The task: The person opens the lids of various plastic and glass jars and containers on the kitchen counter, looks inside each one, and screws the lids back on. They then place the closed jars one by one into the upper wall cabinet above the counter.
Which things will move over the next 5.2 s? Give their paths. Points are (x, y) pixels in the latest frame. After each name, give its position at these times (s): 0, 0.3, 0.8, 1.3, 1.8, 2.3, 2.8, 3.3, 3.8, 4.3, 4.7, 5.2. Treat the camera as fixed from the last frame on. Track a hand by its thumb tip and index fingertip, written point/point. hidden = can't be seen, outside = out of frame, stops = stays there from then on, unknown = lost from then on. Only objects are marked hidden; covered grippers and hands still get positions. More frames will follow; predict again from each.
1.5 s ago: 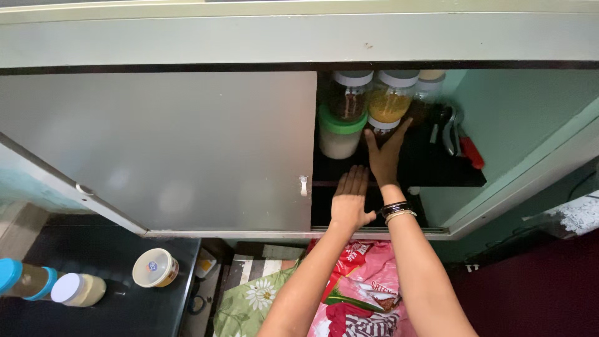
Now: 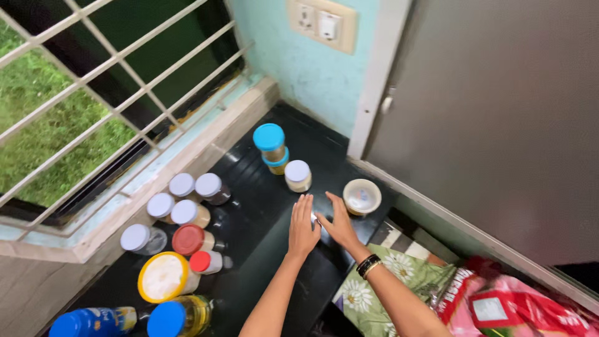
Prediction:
white-lidded jar of cream powder: (299, 177) (299, 177) (296, 179) (330, 197) (468, 238) outside outside outside outside hidden hidden hidden
left hand: (315, 220)/(310, 196) (294, 211)/(285, 189) (293, 212)/(282, 191) (340, 217)/(319, 181) (460, 250)/(445, 209) outside outside outside outside (437, 270)/(448, 243) (305, 279)/(293, 250) (257, 278)/(233, 258)
right hand: (318, 214)/(328, 193) (295, 199)/(317, 171) (295, 189)/(307, 167) (322, 211)/(335, 176) (437, 232)/(474, 213) (590, 311)/outside outside outside outside (432, 257)/(435, 242) (302, 259)/(299, 249) (244, 245)/(238, 232)

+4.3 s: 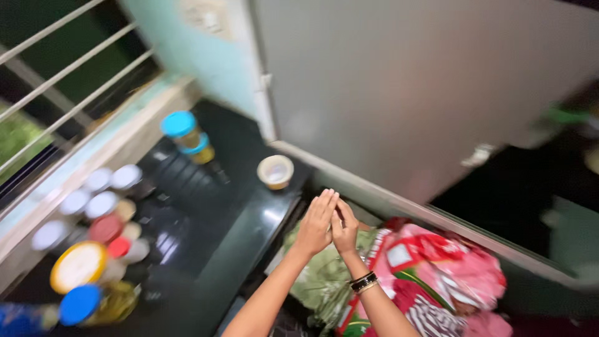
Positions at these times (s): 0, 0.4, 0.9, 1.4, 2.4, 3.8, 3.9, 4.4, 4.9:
small clear jar of dark spice: (132, 182) (132, 182) (132, 182) (128, 177) (126, 205) (110, 225) (111, 226) (108, 209) (126, 228)
white lid of dark spice jar: (126, 176) (126, 176) (126, 176) (120, 173) (106, 182) (68, 205) (74, 206) (65, 197) (65, 222)
left hand: (332, 220)/(335, 194) (232, 255)/(216, 229) (188, 263)/(162, 247) (171, 220)/(147, 207) (169, 210)/(137, 204) (149, 237)/(148, 203) (150, 238)/(152, 205) (163, 214)/(122, 196) (184, 217)/(139, 221)
right hand: (334, 212)/(336, 199) (228, 238)/(226, 230) (174, 235)/(166, 223) (145, 188)/(145, 158) (140, 194)/(134, 178) (140, 215)/(116, 215) (143, 216)/(118, 216) (120, 207)/(103, 197) (119, 234)/(110, 220)

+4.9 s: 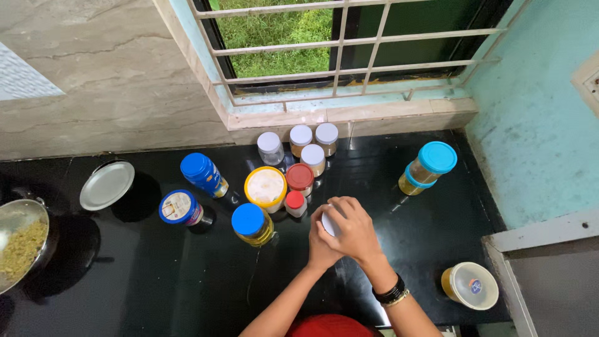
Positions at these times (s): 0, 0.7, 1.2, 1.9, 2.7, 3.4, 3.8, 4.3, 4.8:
small clear jar of dark spice: (329, 227) (328, 218) (329, 224) (330, 207) (334, 196) (334, 206) (350, 205) (415, 230) (422, 231)
white lid of dark spice jar: (330, 223) (336, 216) (336, 222) (337, 203) (338, 191) (338, 201) (354, 200) (419, 225) (430, 227)
left hand: (357, 242)/(326, 207) (346, 235)/(327, 194) (341, 246)/(336, 201) (346, 222)/(325, 184) (351, 207)/(327, 179) (354, 220)/(332, 188) (368, 216)/(352, 186) (369, 225)/(359, 197) (351, 227)/(336, 201)
right hand: (320, 224)/(325, 207) (323, 222)/(326, 204) (328, 232)/(322, 213) (325, 206)/(329, 187) (326, 195)/(337, 170) (328, 199)/(333, 187) (347, 194)/(353, 188) (408, 216)/(416, 211) (340, 195)/(342, 186)

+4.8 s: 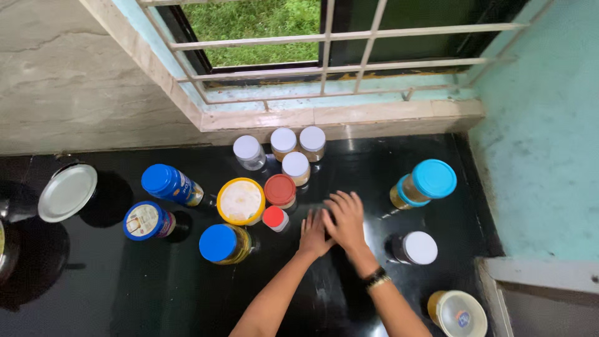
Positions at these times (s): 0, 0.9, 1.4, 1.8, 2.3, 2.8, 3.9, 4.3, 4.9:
small clear jar of beige powder: (297, 169) (318, 193) (328, 224) (314, 222) (317, 229) (313, 216) (307, 217) (308, 214) (308, 221)
white lid of beige powder jar: (295, 164) (320, 189) (331, 221) (312, 223) (315, 234) (309, 222) (304, 224) (306, 219) (304, 233)
left hand: (338, 238)/(323, 209) (331, 246)/(322, 214) (338, 244)/(314, 211) (332, 222)/(316, 202) (336, 252)/(322, 207) (331, 238)/(307, 198) (329, 237)/(306, 199) (328, 235)/(307, 198) (325, 232)/(307, 200)
right hand: (325, 212)/(327, 201) (312, 202)/(326, 183) (318, 228)/(337, 206) (300, 223)/(318, 201) (306, 242)/(308, 214) (293, 233)/(310, 198) (293, 232)/(301, 202) (291, 224)/(313, 197) (299, 241)/(296, 217)

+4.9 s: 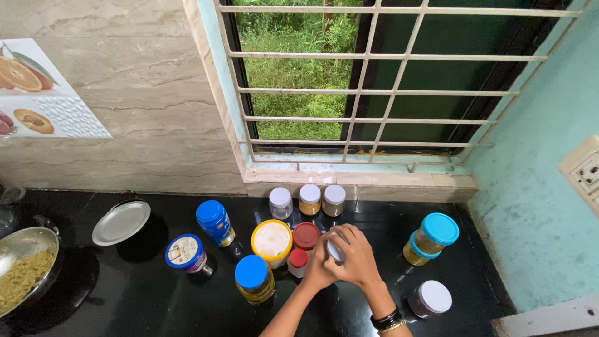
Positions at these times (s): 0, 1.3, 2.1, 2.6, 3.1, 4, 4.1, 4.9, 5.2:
small clear jar of beige powder: (333, 252) (342, 253) (339, 260) (340, 266) (334, 244) (334, 244) (334, 243) (345, 235) (351, 237)
white lid of beige powder jar: (336, 249) (375, 247) (344, 255) (346, 262) (339, 240) (337, 238) (337, 238) (347, 224) (355, 225)
left hand: (348, 263)/(333, 233) (355, 271)/(332, 235) (357, 271)/(338, 236) (348, 285)/(348, 247) (346, 253)/(331, 229) (344, 252)/(326, 229) (344, 251)/(325, 229) (352, 240)/(331, 217) (353, 239)/(338, 218)
right hand: (330, 258)/(328, 237) (393, 239)/(385, 233) (336, 253)/(337, 241) (336, 266)/(333, 256) (329, 238)/(338, 224) (325, 245)/(343, 220) (324, 244)/(344, 220) (334, 253)/(361, 228) (336, 252)/(365, 230)

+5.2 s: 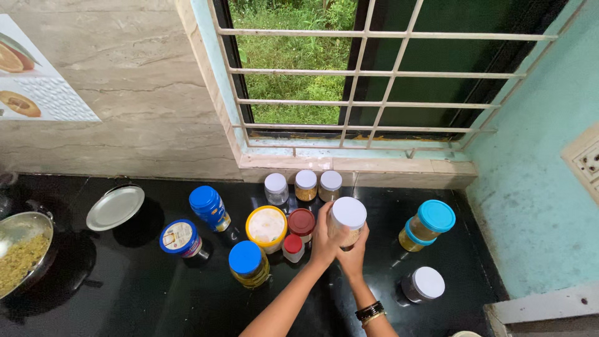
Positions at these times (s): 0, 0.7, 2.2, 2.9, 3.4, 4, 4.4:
small clear jar of beige powder: (345, 224) (342, 227) (345, 232) (432, 273) (439, 271) (450, 263) (450, 259)
white lid of beige powder jar: (349, 212) (343, 218) (344, 222) (439, 267) (446, 266) (459, 256) (460, 254)
left hand: (346, 226)/(332, 204) (356, 233)/(336, 203) (356, 239)/(350, 209) (398, 287)/(392, 262) (405, 310)/(410, 276) (396, 299)/(401, 267) (370, 311)/(375, 283)
right hand: (330, 239)/(360, 216) (326, 243)/(356, 219) (332, 251)/(349, 218) (409, 269)/(453, 272) (412, 269)/(461, 271) (421, 262)/(479, 276) (432, 316)/(477, 319)

